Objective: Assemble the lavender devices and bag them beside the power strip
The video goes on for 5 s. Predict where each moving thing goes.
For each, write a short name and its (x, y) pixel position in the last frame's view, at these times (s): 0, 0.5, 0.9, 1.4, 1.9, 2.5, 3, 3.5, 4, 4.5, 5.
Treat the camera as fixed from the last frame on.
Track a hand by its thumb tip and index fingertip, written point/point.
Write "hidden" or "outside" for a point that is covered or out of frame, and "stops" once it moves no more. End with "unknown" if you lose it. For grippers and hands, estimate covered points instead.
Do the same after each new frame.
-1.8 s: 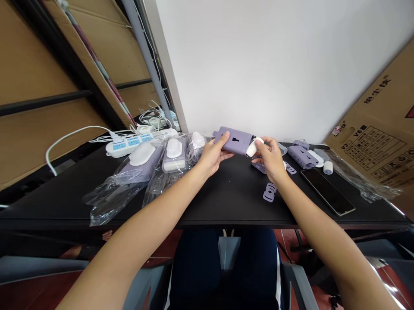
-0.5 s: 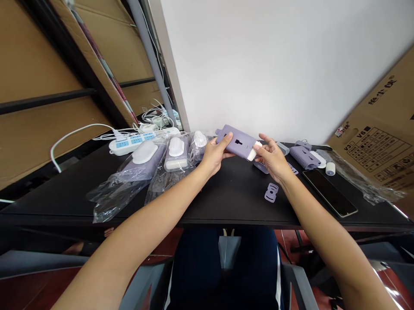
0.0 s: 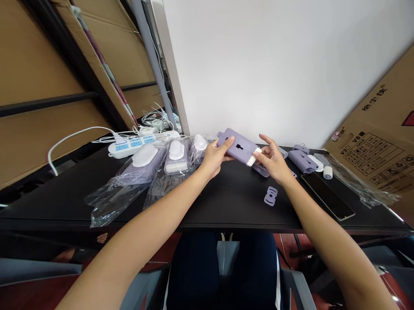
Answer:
lavender device housing: (238, 146) (238, 145) (241, 148) (239, 148) (237, 143) (242, 155) (241, 158) (240, 153) stops
white roller insert: (254, 157) (254, 156) (256, 159) (253, 162) (253, 153) (260, 154) (258, 158) (255, 150) stops
clear plastic cap: (283, 153) (283, 153) (283, 153) (283, 153) (283, 153) (283, 153) (276, 152) (276, 141) (259, 146) stops
left hand: (234, 136)/(231, 140) (235, 136)/(233, 140) (237, 138)/(235, 141) (231, 137)/(236, 141) (233, 135)/(231, 137) (242, 169)/(242, 141) (241, 170)/(242, 147) (241, 165)/(239, 142) stops
right hand: (253, 152)/(257, 134) (255, 148)/(253, 142) (252, 153)/(252, 148) (249, 161)/(253, 148) (251, 152)/(252, 144) (265, 144)/(262, 150) (279, 150)/(282, 153) (275, 142)/(277, 140) (255, 147)/(254, 146) (254, 150)/(257, 138) (254, 150)/(257, 138)

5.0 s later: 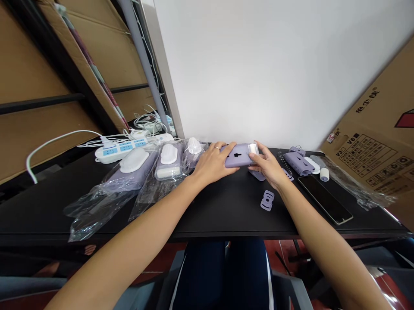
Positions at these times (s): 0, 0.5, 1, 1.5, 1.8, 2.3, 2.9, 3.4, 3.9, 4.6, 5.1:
lavender device housing: (236, 155) (239, 155) (233, 164) (231, 167) (230, 165) (226, 165) stops
white roller insert: (253, 151) (257, 148) (227, 145) (224, 148) (225, 146) (218, 146) (222, 145) (226, 145) (227, 145) (228, 146) (224, 144)
clear plastic cap: (255, 150) (259, 147) (227, 143) (225, 147) (224, 144) (216, 144) hidden hidden hidden hidden hidden
white oval brush: (276, 170) (276, 170) (276, 170) (272, 167) (273, 151) (238, 160) (238, 160) (241, 160) (236, 162) (238, 164) (233, 159)
left hand: (237, 167)/(235, 144) (243, 165)/(237, 144) (231, 148)/(226, 145) (230, 149)/(223, 149) (229, 146)/(227, 149) (226, 143)/(221, 147) (226, 142)/(222, 146) (228, 140)/(225, 145) unknown
right hand: (250, 153)/(253, 140) (251, 154)/(255, 136) (281, 142)/(278, 145) (269, 170)/(275, 168) (267, 155)/(271, 153) (235, 164)/(239, 156) (235, 163)/(239, 155) (240, 158)/(241, 155) (237, 159)/(238, 159) (238, 161)/(240, 153) (238, 157)/(238, 148)

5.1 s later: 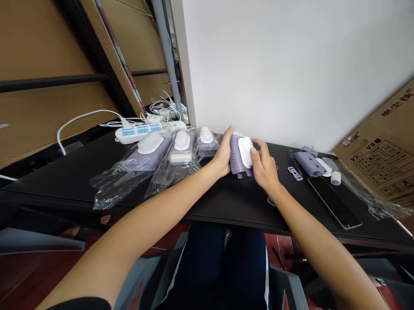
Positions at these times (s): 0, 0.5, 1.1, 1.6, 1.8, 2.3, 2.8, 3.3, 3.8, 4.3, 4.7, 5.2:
lavender device housing: (238, 157) (248, 145) (256, 150) (246, 141) (248, 141) (244, 150) (242, 155) (240, 162) stops
white roller insert: (237, 135) hidden hidden hidden hidden hidden hidden hidden hidden hidden hidden (219, 153)
white oval brush: (246, 152) (253, 134) (248, 150) (238, 142) (240, 143) (239, 150) (241, 151) stops
lavender slotted plate: (295, 173) (295, 173) (295, 173) (295, 173) (295, 173) (295, 173) (291, 165) (280, 153) (275, 152) (248, 140) (250, 142) (254, 148)
metal coil spring: (296, 163) (296, 163) (296, 163) (296, 163) (296, 163) (297, 155) (291, 156) (284, 144) (291, 141) (279, 142) (269, 150) (267, 152)
left hand: (234, 125)/(244, 140) (231, 130)/(237, 134) (255, 164)/(254, 131) (247, 152)/(240, 122) (245, 154)/(246, 125) (238, 160)/(252, 135) (238, 163)/(248, 141) (246, 164)/(252, 148) (258, 164)/(263, 145) (242, 130)/(254, 138) (246, 133)/(254, 138) (252, 141)/(260, 144)
right hand: (251, 150)/(250, 141) (267, 143)/(265, 137) (280, 137)/(272, 137) (293, 164)/(293, 159) (293, 162)/(292, 159) (289, 159)/(294, 167) (285, 165)/(290, 168) (277, 153)/(277, 157) (271, 149)/(277, 154) (266, 145)/(262, 141) (259, 151)/(256, 151) (255, 156)/(255, 147)

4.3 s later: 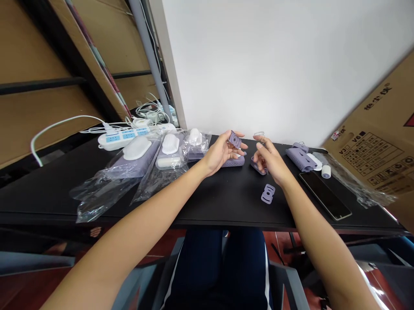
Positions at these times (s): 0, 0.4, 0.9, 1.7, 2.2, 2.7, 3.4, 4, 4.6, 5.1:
lavender slotted plate: (235, 139) (237, 141) (240, 147) (242, 148) (241, 149) (239, 145) (239, 147) (244, 149) (241, 146) (240, 147)
metal coil spring: (259, 140) (253, 149) (250, 151) (250, 151) (250, 151) (250, 148) (251, 151) (254, 153) hidden hidden
left hand: (232, 130)/(244, 137) (236, 133)/(244, 137) (242, 140)/(251, 143) (243, 141)/(252, 143) (244, 144)/(252, 143) (238, 137)/(249, 140) (239, 139)/(250, 142) (242, 142)/(251, 142) (244, 150)/(249, 141) (243, 150)/(249, 140)
right hand: (256, 143)/(252, 140) (250, 150)/(247, 150) (246, 155)/(246, 147) (247, 154)/(246, 146) (246, 154)/(247, 148) (246, 153)/(248, 145) stops

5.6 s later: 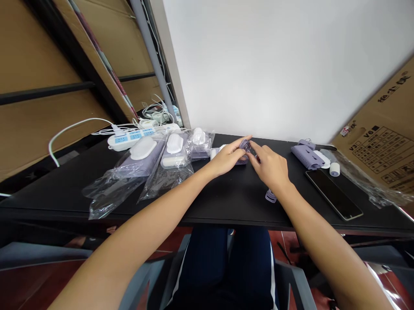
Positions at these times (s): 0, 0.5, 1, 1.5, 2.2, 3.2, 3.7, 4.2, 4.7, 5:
lavender slotted plate: (245, 146) (245, 146) (245, 146) (244, 146) (251, 158) (252, 161) (252, 168) stops
metal coil spring: hidden hidden hidden hidden (270, 183) (258, 190) (252, 199) (253, 198) (246, 201) (248, 204)
left hand: (244, 151)/(252, 136) (246, 151)/(252, 138) (246, 150)/(249, 137) (245, 148)/(251, 140) (253, 159)/(259, 150) (254, 161)/(253, 161) (253, 170)/(254, 171) (253, 167)/(255, 168) (252, 170)/(253, 168) (254, 167)/(254, 170)
right hand: (249, 155)/(250, 143) (248, 154)/(250, 141) (249, 155)/(250, 142) (249, 155)/(249, 143) (253, 153)/(257, 160) (254, 160)/(260, 163) (254, 172)/(263, 170) (254, 165)/(265, 165) (252, 171)/(263, 167) (252, 171)/(264, 167)

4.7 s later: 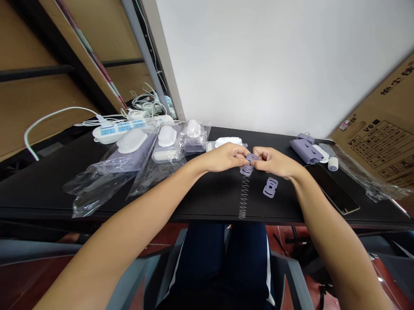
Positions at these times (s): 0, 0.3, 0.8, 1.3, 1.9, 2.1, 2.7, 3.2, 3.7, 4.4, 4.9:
lavender slotted plate: (249, 163) (251, 163) (249, 153) (246, 147) (243, 149) (243, 149) (244, 144) (246, 141) stops
metal coil spring: (244, 196) (245, 200) (256, 176) (268, 150) (267, 153) (267, 152) (269, 154) (272, 157) (269, 159) (274, 146) (271, 152)
left hand: (250, 165)/(251, 163) (253, 161)/(252, 164) (252, 150)/(248, 151) (247, 144)/(242, 148) (243, 143)/(242, 149) (243, 142)/(242, 149) (243, 138)/(244, 143) (244, 136)/(248, 139) (244, 135)/(247, 138) (243, 136)/(243, 140) (244, 136)/(244, 136)
right hand: (250, 166)/(262, 162) (251, 166)/(262, 162) (252, 148)/(257, 155) (244, 156)/(244, 143) (246, 153)/(243, 146) (245, 153)/(243, 146) (246, 151)/(244, 143) (248, 150)/(246, 139) (247, 151)/(245, 139) (249, 144)/(250, 134) (248, 147)/(248, 137)

